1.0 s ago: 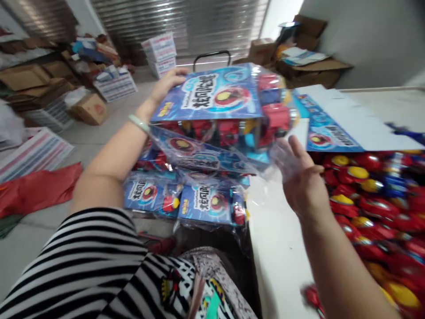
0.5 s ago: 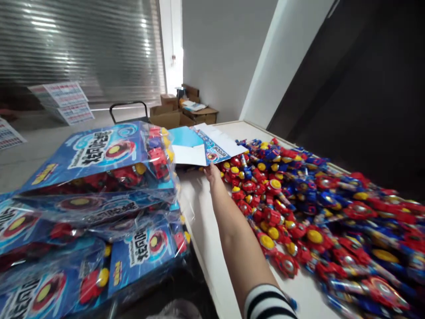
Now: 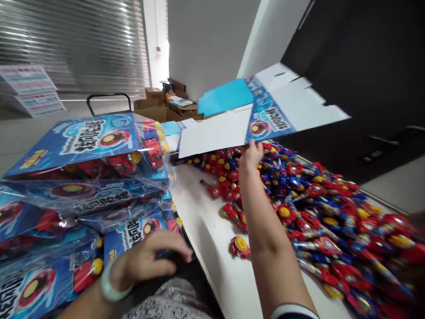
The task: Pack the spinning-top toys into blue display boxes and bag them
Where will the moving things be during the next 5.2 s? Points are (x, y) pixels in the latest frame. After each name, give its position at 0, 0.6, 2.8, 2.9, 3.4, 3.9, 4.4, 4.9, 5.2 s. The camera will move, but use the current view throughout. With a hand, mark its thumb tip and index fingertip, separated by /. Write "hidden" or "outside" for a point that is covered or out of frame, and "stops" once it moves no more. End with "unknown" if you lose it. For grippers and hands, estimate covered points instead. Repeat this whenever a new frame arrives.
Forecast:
blue folding display box with white lid: (259, 111) (336, 254) hidden hidden hidden outside outside outside outside
left hand: (189, 257)/(195, 247) (342, 252)/(330, 238) unknown
right hand: (252, 137)/(251, 139) (282, 285)/(291, 281) unknown

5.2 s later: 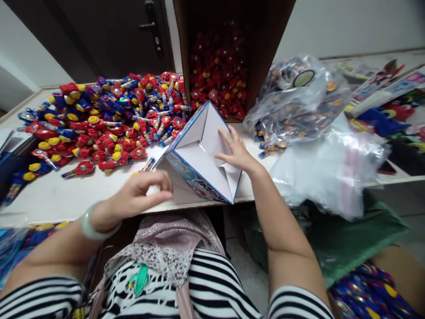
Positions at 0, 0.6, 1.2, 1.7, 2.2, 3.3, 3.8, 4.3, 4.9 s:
blue folding display box with white lid: (205, 158) (203, 160) (214, 139) (179, 152) (186, 160) (191, 154) (191, 165) (183, 163) (176, 160)
red spinning-top toy: (140, 176) (140, 176) (140, 176) (140, 176) (140, 176) (140, 176) (140, 176) (140, 172) (144, 145)
left hand: (176, 184)/(180, 183) (191, 187)/(197, 174) (176, 162)/(173, 160) (127, 159)/(140, 156) (153, 149)/(167, 151) (170, 156)/(173, 143) (177, 160)/(180, 154) (148, 167)/(139, 163) (114, 159)/(105, 148)
right hand: (214, 153)/(218, 127) (216, 145)/(228, 121) (241, 168)/(234, 167) (226, 168)/(221, 164) (212, 156)/(202, 156) (212, 134)/(216, 138) (196, 150)/(200, 147) (176, 153)/(176, 149) (135, 155)/(137, 130)

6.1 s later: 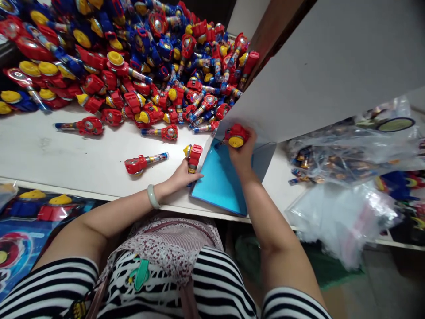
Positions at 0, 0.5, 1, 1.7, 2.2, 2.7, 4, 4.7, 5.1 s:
red spinning-top toy: (236, 136) (227, 141) stops
red spinning-top toy: (193, 156) (197, 151) (252, 156) (233, 154) (226, 159) stops
red spinning-top toy: (138, 165) (138, 165) (138, 165) (160, 166) (182, 159) (264, 179) (223, 177) stops
red spinning-top toy: (168, 133) (168, 133) (168, 133) (168, 133) (168, 133) (166, 131) (232, 195) (231, 203) (216, 199)
left hand: (203, 173)/(194, 162) (199, 167)/(195, 158) (182, 156)/(180, 142) (164, 149)/(159, 140) (161, 140)/(160, 138) (172, 143)/(169, 134) (209, 209)/(212, 203) (215, 177)/(225, 170) (210, 169)/(221, 160)
right hand: (225, 139)/(242, 126) (218, 147)/(231, 131) (233, 158)/(256, 144) (223, 159)/(238, 144) (217, 175)/(233, 155) (239, 178)/(268, 167) (217, 211)/(249, 182) (217, 204)/(241, 198) (211, 204)/(224, 192)

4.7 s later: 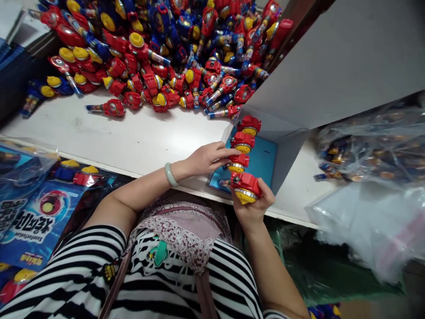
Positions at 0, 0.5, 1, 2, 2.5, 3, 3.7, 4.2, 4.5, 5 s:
red spinning-top toy: (246, 187) (230, 182) (238, 184) stops
blue spinning-top toy: hidden hidden hidden (339, 119) (285, 133) (278, 137) stops
blue spinning-top toy: hidden hidden hidden hidden hidden hidden (309, 128) (304, 142) (308, 151) (302, 147)
left hand: (230, 160)/(241, 153) (225, 152)/(238, 143) unknown
right hand: (230, 188)/(258, 181) (224, 188)/(239, 175) (256, 175)/(254, 166) (289, 126)/(371, 97) (275, 141)/(293, 123) (269, 147)/(281, 120) (284, 139)/(340, 100) (287, 148)/(313, 134) (296, 158)/(312, 142) (292, 157)/(297, 138)

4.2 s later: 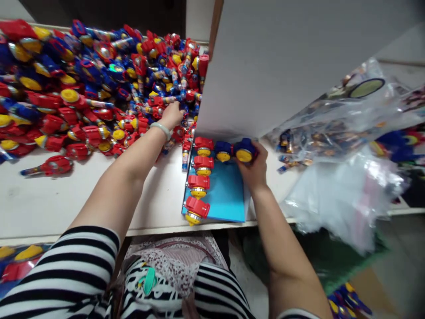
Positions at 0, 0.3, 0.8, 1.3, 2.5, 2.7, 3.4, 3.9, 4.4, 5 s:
blue spinning-top toy: (245, 151) (252, 156) (248, 154) hidden (243, 153) stops
blue spinning-top toy: hidden hidden (156, 118) (243, 175) (239, 176) (240, 172) (239, 172) (236, 171) (231, 170) (224, 169)
blue spinning-top toy: hidden hidden hidden hidden hidden hidden (169, 97) (164, 140) (257, 173) (255, 178)
blue spinning-top toy: hidden hidden hidden hidden hidden hidden (156, 90) (130, 134) (205, 143) (184, 141)
right hand: (236, 158)/(251, 141) (247, 164)/(254, 147) (244, 163)/(242, 146) (231, 187)/(248, 149) (230, 180)/(239, 164) (232, 178)/(240, 162) (232, 178)/(242, 161) (230, 178)/(230, 158) (236, 191)/(292, 153) (248, 181)/(252, 165)

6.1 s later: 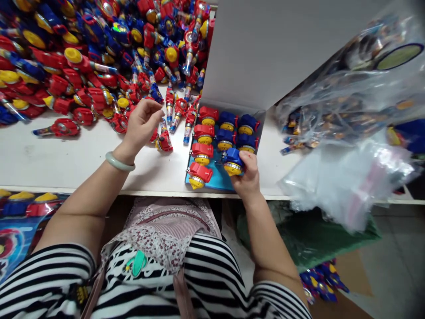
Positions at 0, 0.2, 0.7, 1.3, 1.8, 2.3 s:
blue spinning-top toy: (155, 93) (155, 93) (147, 80) (170, 93) (243, 184) (222, 185)
left hand: (165, 111)/(160, 109) (158, 110)/(154, 110) (162, 98)/(155, 82) (146, 65)/(164, 85) (164, 148)/(173, 138) (166, 147)/(171, 136)
right hand: (227, 166)/(239, 151) (232, 165)/(239, 146) (228, 168)/(231, 148) (181, 133)/(175, 84) (232, 188)/(255, 174) (221, 189)/(221, 172)

